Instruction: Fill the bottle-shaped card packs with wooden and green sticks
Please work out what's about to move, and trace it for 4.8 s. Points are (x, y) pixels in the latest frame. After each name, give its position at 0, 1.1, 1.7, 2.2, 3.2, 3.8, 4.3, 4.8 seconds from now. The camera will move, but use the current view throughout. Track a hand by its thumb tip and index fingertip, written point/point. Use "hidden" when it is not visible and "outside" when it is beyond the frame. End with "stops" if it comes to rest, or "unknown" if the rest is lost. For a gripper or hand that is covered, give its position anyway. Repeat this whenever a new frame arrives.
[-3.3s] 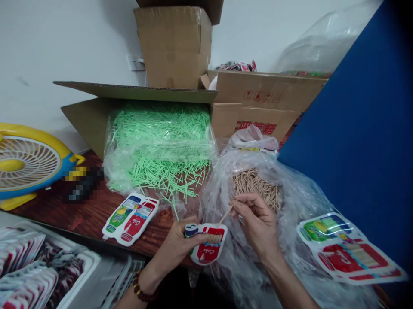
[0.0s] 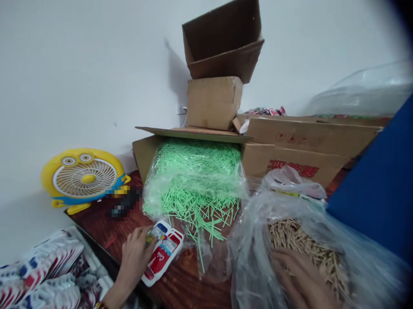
bottle-shaped cola and lime pack: (159, 250) (159, 250) (154, 248) (150, 243) (174, 276) (181, 294) outside (188, 308)
bunch of green sticks: hidden hidden (216, 215) (210, 223) (211, 226) (214, 236) (222, 228) (216, 231)
left hand: (155, 237)/(156, 230) (155, 236)/(155, 230) (151, 232)/(151, 228) (151, 229)/(146, 233) (175, 249)/(175, 256) (181, 267)/(178, 276) (186, 276)/(183, 288) (187, 276)/(184, 287)
right hand: (276, 272)/(270, 257) (214, 231)/(213, 223) (214, 216)/(212, 219) (208, 221)/(206, 226) (219, 230)/(211, 226) (211, 230)/(210, 232) (217, 227)/(215, 230) (216, 234)/(212, 232)

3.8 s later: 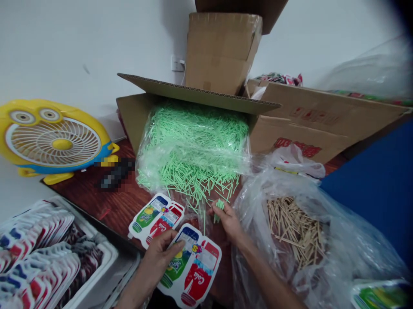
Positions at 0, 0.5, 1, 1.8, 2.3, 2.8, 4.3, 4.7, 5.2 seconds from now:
bottle-shaped cola and lime pack: (188, 265) (196, 277) (196, 276) (211, 287) (222, 295) (222, 281) (227, 274) (230, 274) (234, 285)
bunch of green sticks: (218, 210) (225, 202) (217, 204) (232, 224) (238, 240) (222, 249) (218, 253) (219, 253) (221, 258)
left hand: (186, 240)/(183, 247) (192, 248)/(189, 258) (193, 248)/(189, 256) (204, 250)/(200, 263) (209, 256)/(208, 271) (211, 252)/(210, 259) (225, 268)/(224, 254) (223, 264)/(225, 258) (224, 268)/(227, 268)
right hand: (216, 205)/(213, 207) (220, 202)/(217, 204) (217, 208)/(213, 206) (240, 214)/(239, 213) (243, 233)/(241, 231) (229, 256)/(219, 229) (229, 253)/(228, 256) (230, 251)/(230, 257) (230, 240)/(229, 248)

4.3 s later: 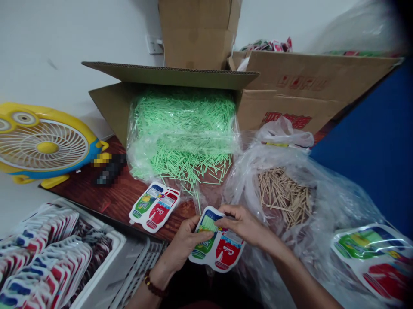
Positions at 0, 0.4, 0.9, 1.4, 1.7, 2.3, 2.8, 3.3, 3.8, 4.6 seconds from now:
bottle-shaped cola and lime pack: (217, 239) (220, 239) (223, 247) (223, 254) (222, 250) (219, 248) (213, 238) (219, 247) (220, 249) (220, 251)
bunch of green sticks: (209, 224) (210, 224) (212, 228) (213, 232) (213, 229) (210, 229) (203, 224) (207, 225) (208, 227) (209, 230)
left hand: (215, 235)/(215, 225) (214, 232)/(217, 228) (214, 235)/(218, 236) (214, 238)/(216, 243) (216, 237)/(218, 238) (212, 236)/(215, 235) (209, 233)/(211, 227) (213, 233)/(216, 229) (214, 236)/(217, 231) (216, 239)/(218, 233)
right hand: (218, 223)/(217, 225) (219, 222)/(220, 226) (217, 212)/(217, 219) (215, 217)/(213, 223) (217, 214)/(216, 220) (212, 208)/(215, 212) (208, 185)/(207, 180) (209, 215)/(204, 220) (207, 219)/(204, 225) (212, 222)/(211, 227)

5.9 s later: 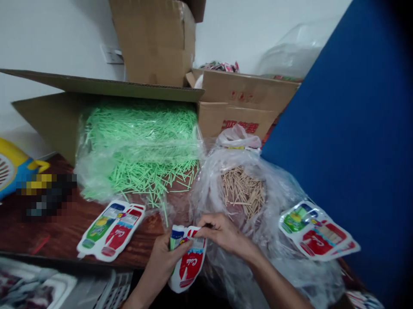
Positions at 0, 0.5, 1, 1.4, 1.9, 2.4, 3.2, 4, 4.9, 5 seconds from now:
bottle-shaped cola and lime pack: (187, 257) (207, 253) (211, 251) (203, 246) (197, 244) (195, 248) (194, 249) stops
bunch of wooden sticks: hidden hidden hidden hidden hidden (250, 187) (248, 199) hidden (242, 204) (247, 202)
left hand: (193, 241)/(190, 243) (214, 242)/(208, 242) (219, 241)/(212, 245) (209, 239)/(204, 242) (201, 234)/(198, 237) (199, 234)/(198, 237) (198, 234)/(197, 235) (198, 235)/(197, 239) stops
right hand: (195, 233)/(198, 236) (215, 231)/(216, 235) (252, 199)/(246, 202) (254, 195)/(248, 193) (255, 189)/(250, 190) (248, 187)/(244, 188) (245, 197)/(242, 197) (237, 204)/(235, 205) (242, 198)/(238, 201) (248, 195)/(243, 196)

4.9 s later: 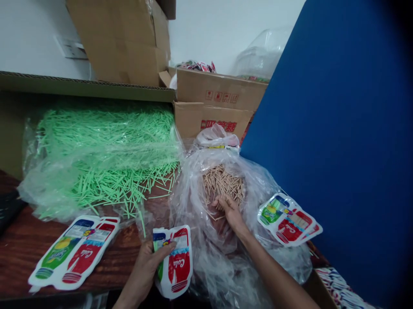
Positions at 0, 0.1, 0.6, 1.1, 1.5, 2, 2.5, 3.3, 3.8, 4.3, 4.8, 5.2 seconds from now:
bottle-shaped cola and lime pack: (173, 260) (173, 261) (183, 273) (184, 272) (182, 262) (177, 251) (180, 244) (182, 239) (189, 232) (290, 219) (274, 211) (274, 211)
bunch of wooden sticks: (221, 203) (224, 201) (207, 214) (202, 223) (192, 232) (184, 241) (188, 233) (193, 230) hidden hidden hidden hidden
left hand: (176, 243)/(177, 247) (176, 243)/(176, 247) (188, 255)/(188, 259) (186, 253)/(187, 254) (187, 249)/(189, 247) (180, 241)/(183, 238) (179, 240)/(177, 235) (182, 235)/(177, 233) (186, 239)/(182, 233) (177, 239)/(179, 227) (76, 246)/(79, 240) (58, 247)/(59, 238)
right hand: (220, 198)/(217, 201) (225, 194)/(221, 196) (210, 207)/(208, 205) (203, 218)/(200, 215) (196, 223)/(192, 212) (188, 240)/(186, 222) (184, 246)/(182, 231) (192, 240)/(190, 230) (202, 235)/(201, 234) (295, 212)/(296, 210) unknown

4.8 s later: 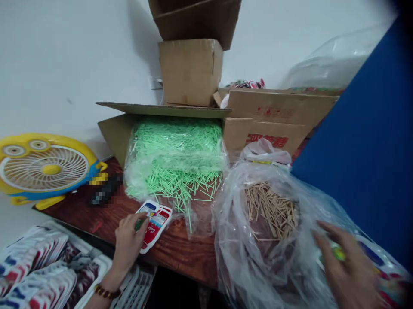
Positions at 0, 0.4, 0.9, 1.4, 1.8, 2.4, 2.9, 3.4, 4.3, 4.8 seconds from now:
bottle-shaped cola and lime pack: (150, 225) (150, 225) (150, 225) (150, 225) (150, 225) (150, 225) (150, 225) (147, 225) (141, 225) (134, 222)
left hand: (150, 219)/(150, 216) (138, 217)/(138, 211) stops

